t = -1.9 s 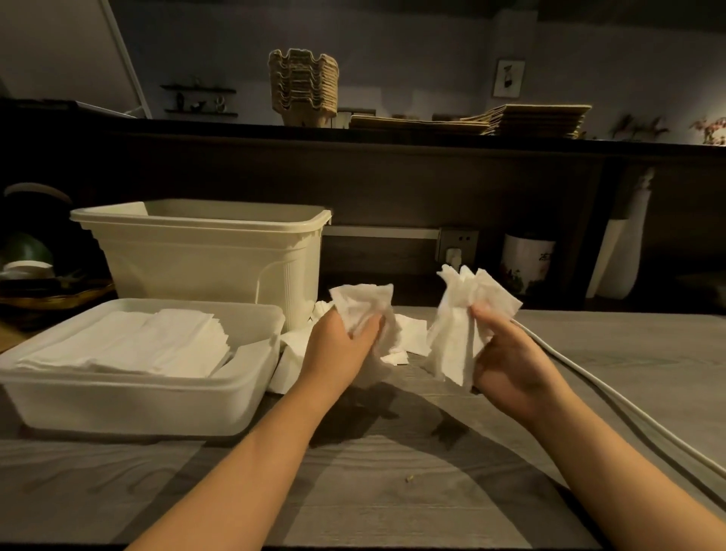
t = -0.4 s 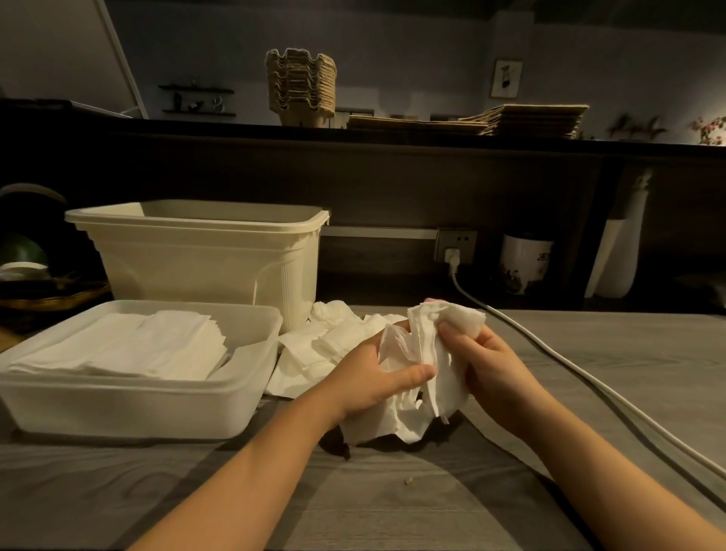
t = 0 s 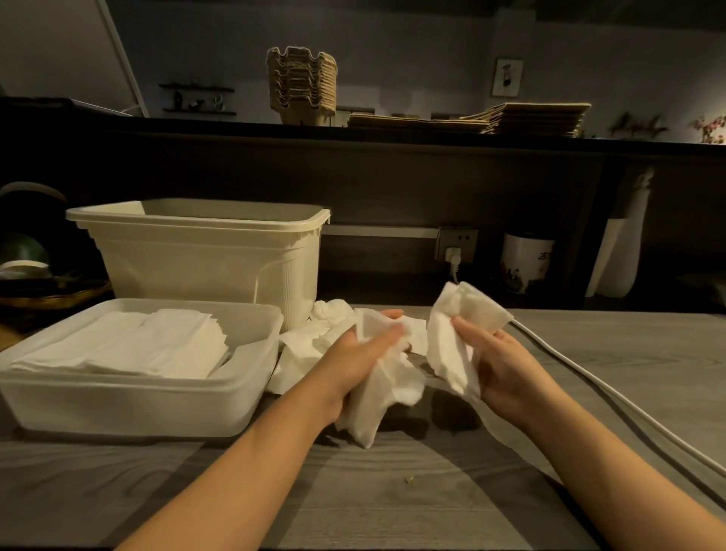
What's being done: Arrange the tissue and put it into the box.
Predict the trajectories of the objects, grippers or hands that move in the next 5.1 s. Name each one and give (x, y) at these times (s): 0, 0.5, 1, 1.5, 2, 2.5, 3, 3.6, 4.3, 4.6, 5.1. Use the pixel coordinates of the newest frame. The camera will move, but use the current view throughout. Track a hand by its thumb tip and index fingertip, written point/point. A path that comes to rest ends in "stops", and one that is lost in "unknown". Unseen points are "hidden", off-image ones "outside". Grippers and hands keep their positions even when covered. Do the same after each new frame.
stack of white tissues: (462, 333) (430, 362) (436, 361) (432, 362) (404, 374) (456, 323) (451, 339) (432, 340) (471, 321) (481, 311) (434, 367)
crumpled white tissue: (380, 375) (367, 352) (377, 350) (366, 329) (375, 324) (387, 363) (401, 347) (386, 323) (395, 342) (392, 337) (377, 330)
left hand: (407, 323)/(406, 316) (348, 311)/(356, 328) (378, 307)/(389, 317) (354, 315)/(352, 311) (366, 322)/(376, 329) (368, 330)/(381, 331) (394, 325)/(396, 325) (406, 326)/(400, 308) (373, 313)/(366, 301) (368, 305)/(359, 303) (364, 299)/(356, 288)
right hand: (448, 319)/(434, 314) (422, 348)/(408, 338) (420, 343)/(422, 339) (413, 372)/(398, 353) (384, 363)/(383, 355) (446, 320)/(444, 301) (443, 314)/(449, 305) (432, 332)/(421, 317) (463, 305)/(450, 290) (504, 308)/(467, 277) (412, 351)/(418, 327)

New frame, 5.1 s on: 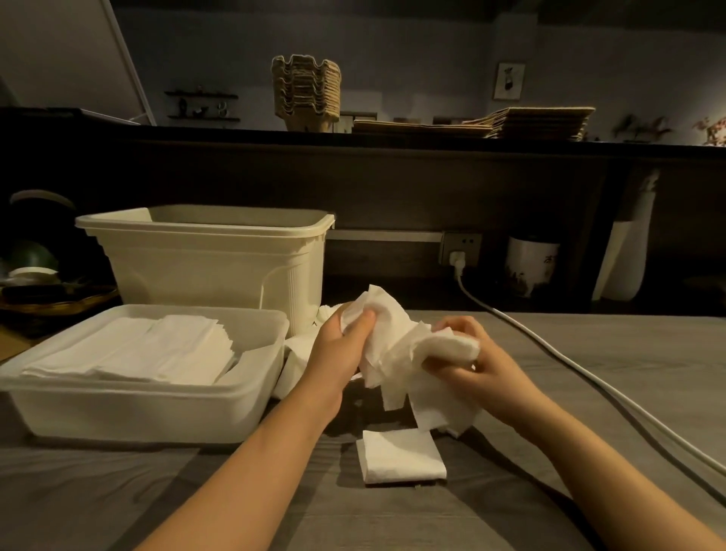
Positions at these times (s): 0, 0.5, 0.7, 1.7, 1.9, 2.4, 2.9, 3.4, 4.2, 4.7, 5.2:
stack of white tissues: (440, 373) (437, 382) (439, 381) (449, 360) (455, 349) (449, 358) (437, 352) (433, 370) (446, 383) (457, 363) (459, 391)
crumpled white tissue: (382, 335) (387, 340) (386, 333) (416, 377) (388, 340) (388, 350) (395, 364) hidden hidden hidden hidden
left hand: (370, 304)/(361, 293) (366, 300)/(364, 290) (363, 285)/(366, 275) (404, 318)/(412, 316) (353, 293)/(362, 290) (371, 302)/(391, 298) (408, 317)/(410, 302) (425, 333)/(420, 293) (436, 376)/(440, 340) (437, 364)/(434, 343) (444, 421)/(430, 348)
right hand: (418, 356)/(424, 332) (413, 362)/(418, 355) (418, 356)/(420, 350) (428, 350)/(424, 326) (440, 333)/(440, 317) (439, 343)/(439, 318) (437, 330)/(444, 307) (414, 359)/(429, 300) (452, 377)/(452, 352) (477, 372)/(477, 353) (477, 412)/(472, 389)

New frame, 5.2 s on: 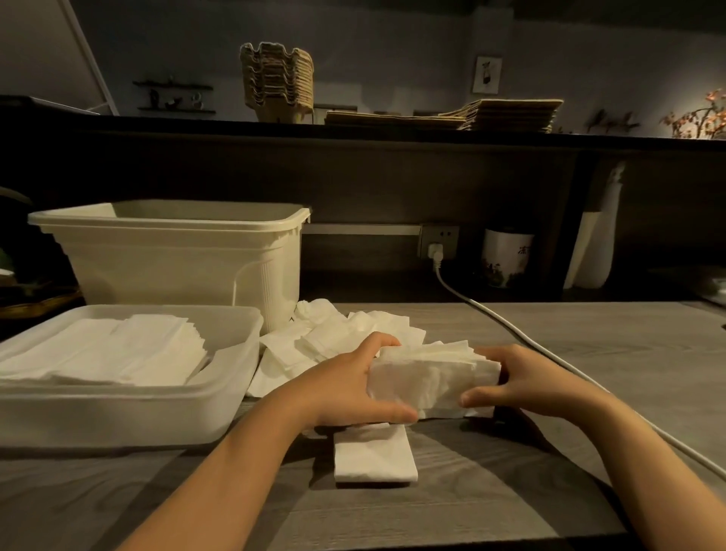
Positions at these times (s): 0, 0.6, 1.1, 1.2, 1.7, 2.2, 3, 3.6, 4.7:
stack of white tissues: (433, 381) (423, 371) (420, 377) (420, 380) (415, 377) (419, 377) (413, 375) (413, 375) (408, 340)
left hand: (419, 411)/(406, 340) (400, 369)/(399, 335) (420, 396)/(414, 319) (411, 382)/(407, 322) (407, 377)/(398, 335) (403, 372)/(405, 329) (397, 370)/(396, 338) (394, 372)/(391, 345) (374, 316)/(375, 301)
right hand: (451, 401)/(447, 378) (457, 377)/(452, 362) (439, 383)/(439, 354) (441, 378)/(442, 363) (447, 373)/(441, 351) (439, 381)/(431, 362) (430, 373)/(428, 347) (425, 378)/(422, 350) (395, 332)/(399, 325)

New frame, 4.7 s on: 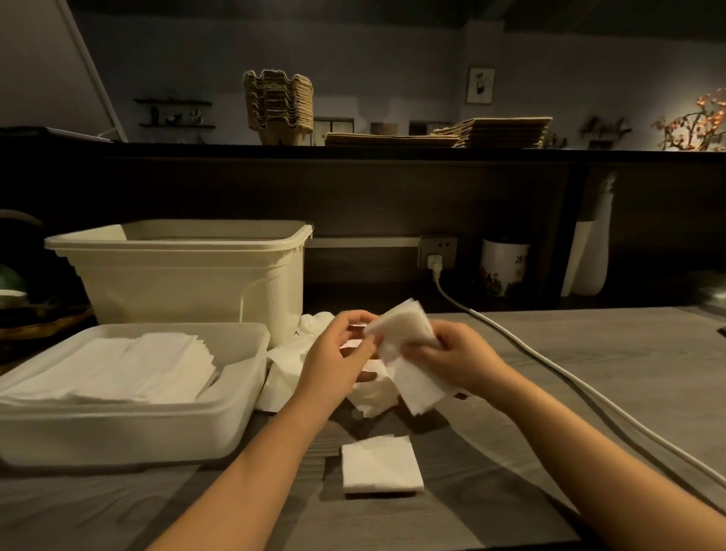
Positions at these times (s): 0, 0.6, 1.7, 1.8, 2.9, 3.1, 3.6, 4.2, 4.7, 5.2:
stack of white tissues: (411, 352) (453, 338) (453, 334) (454, 333) (429, 349) (439, 333) (452, 330) (436, 339) (415, 367) (410, 379)
thin white tissue: (374, 394) (386, 394) (383, 356) (381, 354) (379, 352) (369, 343) (375, 345) (390, 351) (389, 362) (380, 366)
left hand: (377, 330)/(377, 315) (376, 376)/(368, 364) (366, 334)/(366, 312) (362, 331)/(357, 304) (389, 348)/(395, 341) (351, 320)/(354, 312) (363, 329)/(368, 312) (391, 344)/(386, 290) (394, 342)/(395, 310) (384, 331)/(390, 324)
right hand: (397, 345)/(401, 339) (444, 321)/(439, 320) (443, 320)/(437, 322) (445, 318)/(437, 322) (419, 336)/(414, 339) (431, 325)/(424, 324) (447, 313)/(439, 310) (435, 328)/(417, 319) (407, 356)/(400, 346) (392, 375)/(390, 367)

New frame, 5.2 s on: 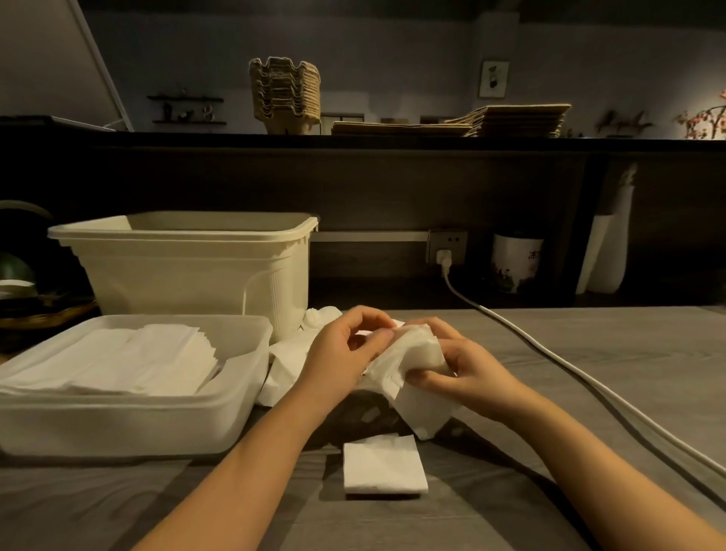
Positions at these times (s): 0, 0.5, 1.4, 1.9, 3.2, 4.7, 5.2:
stack of white tissues: (416, 376) (416, 383) (418, 379) (417, 377) (427, 354) (429, 334) (426, 346)
thin white tissue: (383, 361) (382, 339) (389, 343) (387, 341) (372, 352) hidden hidden
left hand: (390, 326)/(396, 318) (388, 328)/(385, 307) (378, 323)/(381, 320) (370, 321)/(370, 312) (382, 333)/(372, 306) (414, 368)/(412, 315) (407, 355)/(405, 311)
right hand: (397, 371)/(395, 364) (403, 376)/(395, 363) (406, 370)/(403, 362) (402, 374)/(400, 368) (413, 340)/(416, 328) (431, 326)/(419, 319) (421, 334)/(410, 333)

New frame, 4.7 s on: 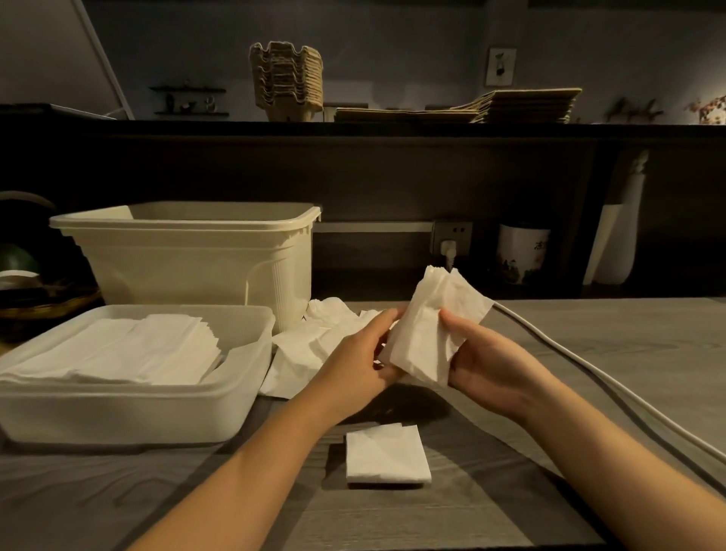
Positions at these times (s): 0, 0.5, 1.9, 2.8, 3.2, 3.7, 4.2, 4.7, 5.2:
stack of white tissues: (433, 324) (430, 337) (420, 359) (429, 399) (441, 377) (448, 343) (444, 342) (450, 302) (462, 309)
folded white tissue: (387, 454) (387, 454) (412, 345) (410, 354) (408, 354) (414, 346) (406, 343) (403, 319) (353, 286)
left hand: (418, 358)/(415, 305) (411, 345)/(409, 301) (408, 330)/(420, 332) (387, 309)/(399, 285) (379, 311)/(390, 279) (385, 305)/(381, 288) (380, 307)/(385, 303) (387, 303)/(388, 289) (321, 264)/(331, 249)
right hand: (435, 316)/(423, 309) (425, 325)/(414, 323) (413, 334)/(411, 315) (396, 350)/(426, 276) (410, 331)/(396, 338) (417, 320)/(410, 329) (413, 328)/(410, 323) (413, 324)/(433, 297) (448, 299)/(448, 276)

